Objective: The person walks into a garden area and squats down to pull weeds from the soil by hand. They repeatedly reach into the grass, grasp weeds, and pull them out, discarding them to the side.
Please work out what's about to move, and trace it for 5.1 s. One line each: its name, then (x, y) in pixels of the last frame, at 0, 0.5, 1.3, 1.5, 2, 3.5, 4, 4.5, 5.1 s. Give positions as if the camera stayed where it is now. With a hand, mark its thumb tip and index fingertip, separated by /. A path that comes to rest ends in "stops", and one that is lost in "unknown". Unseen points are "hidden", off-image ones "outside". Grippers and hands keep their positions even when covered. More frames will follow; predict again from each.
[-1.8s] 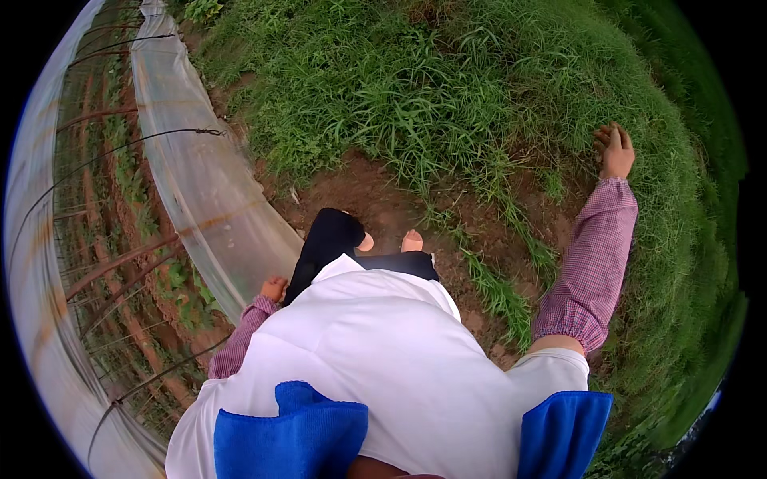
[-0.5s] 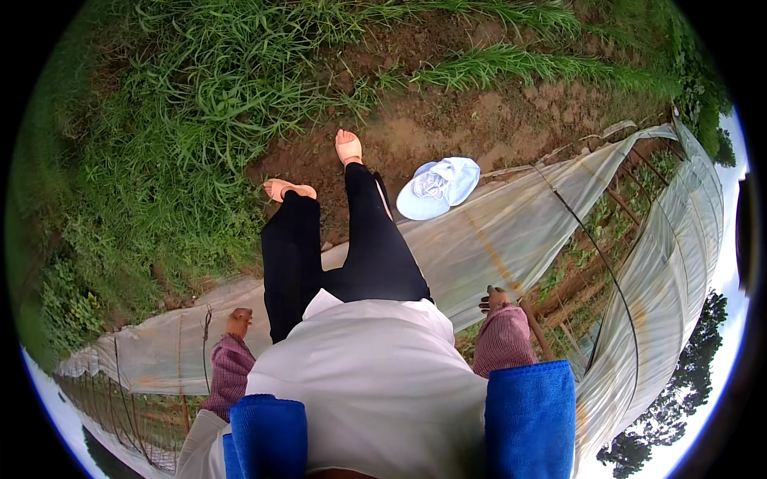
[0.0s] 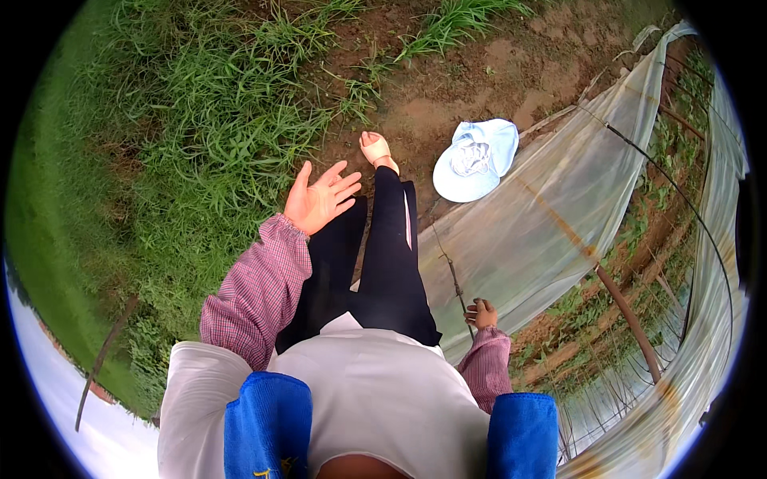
light blue sun hat: (475, 159) (475, 159) (475, 159) (472, 157) (413, 132) hidden hidden hidden hidden
left hand: (309, 162)/(347, 164) (361, 207)/(355, 202) (436, 176)/(431, 174) (441, 179)/(436, 173) (397, 152)/(382, 141) unknown
right hand: (476, 301)/(472, 301) (431, 294)/(426, 296) (445, 280)/(439, 281) (450, 277)/(446, 279) (455, 276)/(451, 279) (454, 141)/(457, 142) (373, 143)/(378, 141) (311, 204)/(313, 200) (268, 146)/(271, 144)

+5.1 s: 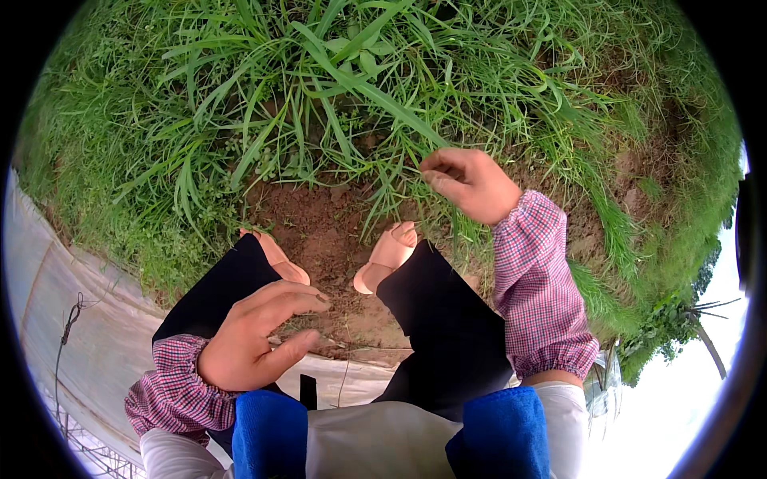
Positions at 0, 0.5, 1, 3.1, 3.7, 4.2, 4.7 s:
thin green grass tuft: hidden hidden hidden (449, 86) (445, 73) (511, 101) hidden
left hand: (314, 344)/(323, 312) (293, 255)/(300, 215) (296, 264)/(302, 220) (294, 258)/(299, 213) (286, 265)/(287, 220) (288, 264)/(291, 219) (288, 270)/(293, 225)
right hand: (436, 181)/(432, 176) (480, 196)/(483, 191) (454, 129)/(464, 117) (469, 144)/(470, 131) (429, 99)/(427, 86) (472, 137)/(474, 130) (402, 126)/(397, 108)

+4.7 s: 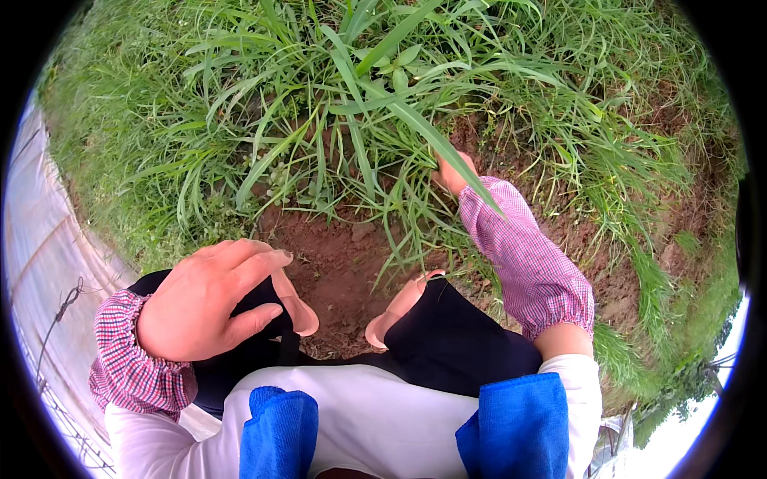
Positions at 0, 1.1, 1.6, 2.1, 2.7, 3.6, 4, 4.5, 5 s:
left hand: (268, 311)/(280, 258) (247, 319)/(247, 271) (264, 322)/(265, 303) (328, 208)/(318, 195) (280, 165)/(278, 166) (245, 204)/(245, 204) (272, 173)/(266, 162) (275, 149)/(267, 125) (289, 180)/(284, 179)
right hand: (434, 165)/(429, 145) (433, 120)/(426, 122) (381, 119)/(380, 114) (395, 102)/(386, 103) (396, 100)/(378, 104) (400, 102)/(379, 108) (394, 108)/(377, 117) (399, 107)/(376, 114) (399, 103)/(378, 108)

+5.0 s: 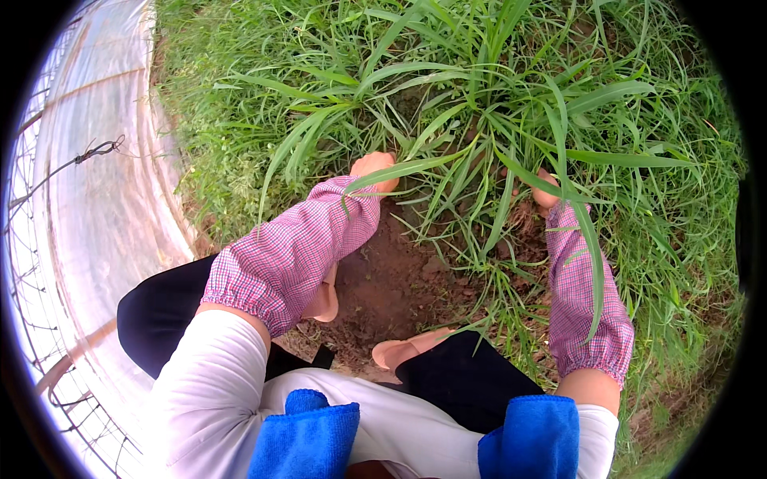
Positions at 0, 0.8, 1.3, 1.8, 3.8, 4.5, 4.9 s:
long-bladed grass clump with roots: (355, 104) (355, 104) (355, 104) (355, 104) (214, 104) (492, 119) (504, 208)
left hand: (391, 173)/(385, 167) (362, 141)/(365, 110) (340, 215)/(342, 211) (358, 135)/(364, 115) (197, 46)/(203, 63) (445, 190)/(446, 122) (443, 286)/(483, 216)
right hand: (536, 172)/(513, 163) (521, 166)/(505, 159) (514, 168)/(502, 165) (518, 165)/(506, 162) (503, 162)/(498, 153) (433, 132)/(410, 121) (501, 235)/(496, 219)

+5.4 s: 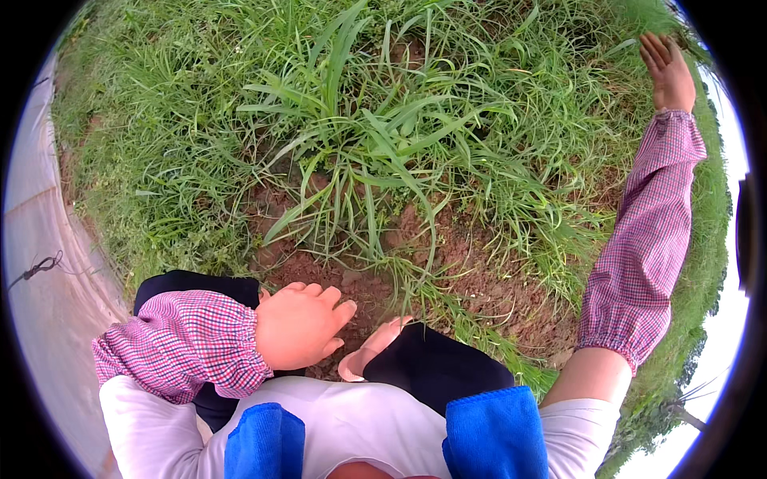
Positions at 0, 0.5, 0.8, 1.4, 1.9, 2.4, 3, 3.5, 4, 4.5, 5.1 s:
small leafy weed sprig: hidden hidden (315, 165) (315, 165) (317, 170) (314, 194) (374, 365) (400, 213) (422, 206) hidden hidden
left hand: (337, 340)/(347, 304) (324, 359)/(329, 320) (323, 362)/(325, 322) (307, 350)/(303, 317) (301, 362)/(294, 327) (299, 357)/(296, 321) (298, 347)/(297, 313) (295, 347)/(292, 316) (299, 344)/(298, 309) (299, 336)/(298, 306) (300, 337)/(300, 304)
right hand: (660, 46)/(652, 43) (379, 224)/(383, 207) (311, 170)/(319, 152) (337, 165)/(339, 152) (317, 170)/(319, 163) (317, 202)/(317, 198) (364, 368)/(365, 363) (402, 222)/(399, 218) (426, 215)/(423, 187) (403, 193)/(407, 166) (438, 205)/(438, 192)

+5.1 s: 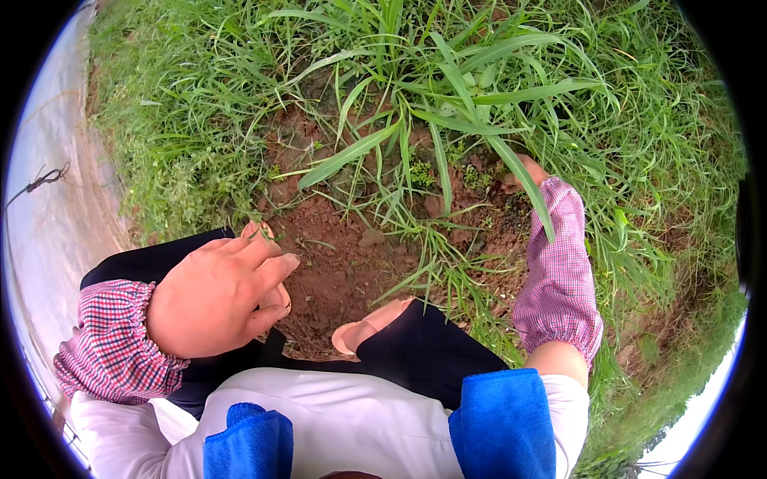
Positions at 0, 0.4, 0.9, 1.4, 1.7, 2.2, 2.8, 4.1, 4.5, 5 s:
left hand: (276, 307)/(286, 264) (274, 310)/(289, 258) (274, 309)/(288, 259) (275, 303)/(283, 264) (270, 305)/(278, 267) (274, 314)/(282, 271) (273, 316)/(284, 271) (289, 316)/(300, 268) (281, 308)/(293, 263) (293, 300)/(305, 259)
right hand: (494, 180)/(496, 167) (488, 179)/(490, 170) (447, 156)/(458, 131) (424, 186)/(415, 161) (419, 168)/(421, 162) (403, 147)/(406, 131) (420, 137)/(422, 123) (443, 117)/(447, 108) (439, 134)/(443, 130) (435, 140)/(433, 128)

